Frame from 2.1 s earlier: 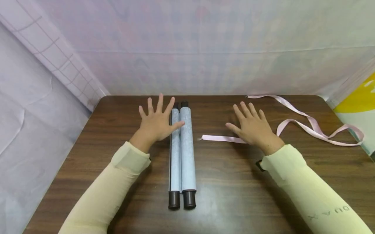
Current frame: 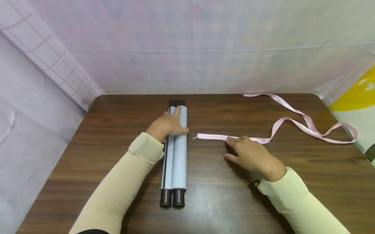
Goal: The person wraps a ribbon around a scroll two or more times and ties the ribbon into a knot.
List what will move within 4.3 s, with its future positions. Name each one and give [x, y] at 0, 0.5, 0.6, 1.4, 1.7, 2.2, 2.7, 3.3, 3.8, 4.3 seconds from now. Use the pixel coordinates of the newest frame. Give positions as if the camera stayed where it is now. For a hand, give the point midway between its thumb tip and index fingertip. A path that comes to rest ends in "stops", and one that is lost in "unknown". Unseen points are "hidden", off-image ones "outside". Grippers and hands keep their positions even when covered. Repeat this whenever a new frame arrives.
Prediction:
light blue rolled scroll with dark end caps: [176, 150] [175, 150] [175, 150] [193, 146] [201, 147] stops
left hand: [183, 117] [181, 116] [181, 116] [203, 111] [210, 112] [209, 115] [209, 114] [187, 132] [186, 142] [188, 141]
right hand: [223, 147] [219, 148] [219, 148] [221, 148] [222, 149] [222, 148] [222, 147] [208, 146] [199, 162] [201, 162]

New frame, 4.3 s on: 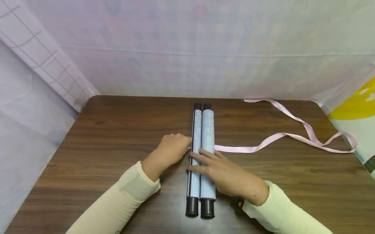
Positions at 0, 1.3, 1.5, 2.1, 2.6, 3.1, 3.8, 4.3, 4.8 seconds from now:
pink satin ribbon: [320, 146] [312, 148] [310, 148] [313, 149] [300, 156] [286, 166] [280, 168] stops
left hand: [187, 147] [179, 156] [178, 156] [173, 157] [146, 128] [115, 104] [167, 134] [187, 150] [186, 152]

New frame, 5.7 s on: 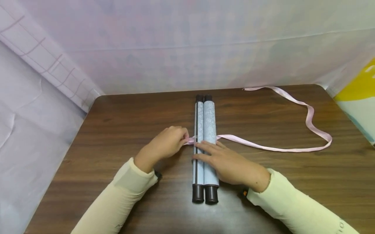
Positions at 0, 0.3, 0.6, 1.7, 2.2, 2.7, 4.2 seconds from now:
pink satin ribbon: [281, 150] [279, 150] [265, 148] [231, 139] [191, 134] [192, 139] [193, 139]
left hand: [187, 141] [185, 139] [175, 135] [141, 112] [102, 107] [119, 116] [188, 139]

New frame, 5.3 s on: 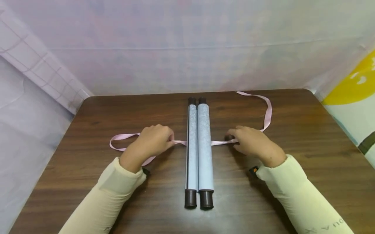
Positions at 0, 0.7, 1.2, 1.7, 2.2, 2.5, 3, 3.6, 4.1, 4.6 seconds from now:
pink satin ribbon: [183, 142] [216, 140] [211, 136] [204, 131] [196, 136] [201, 135] [203, 136] [200, 140] [199, 140] [201, 143]
left hand: [172, 144] [183, 148] [193, 148] [198, 152] [198, 156] [195, 155] [197, 139] [190, 144] [189, 140] [194, 143]
right hand: [228, 142] [226, 146] [209, 136] [202, 131] [197, 136] [204, 143] [200, 153] [205, 153] [204, 149] [206, 150]

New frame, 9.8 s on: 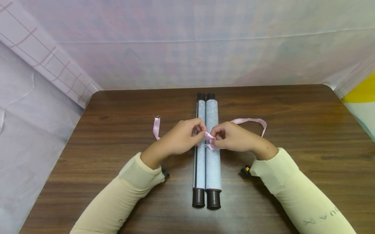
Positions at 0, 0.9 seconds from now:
right hand: [210, 144] [218, 136]

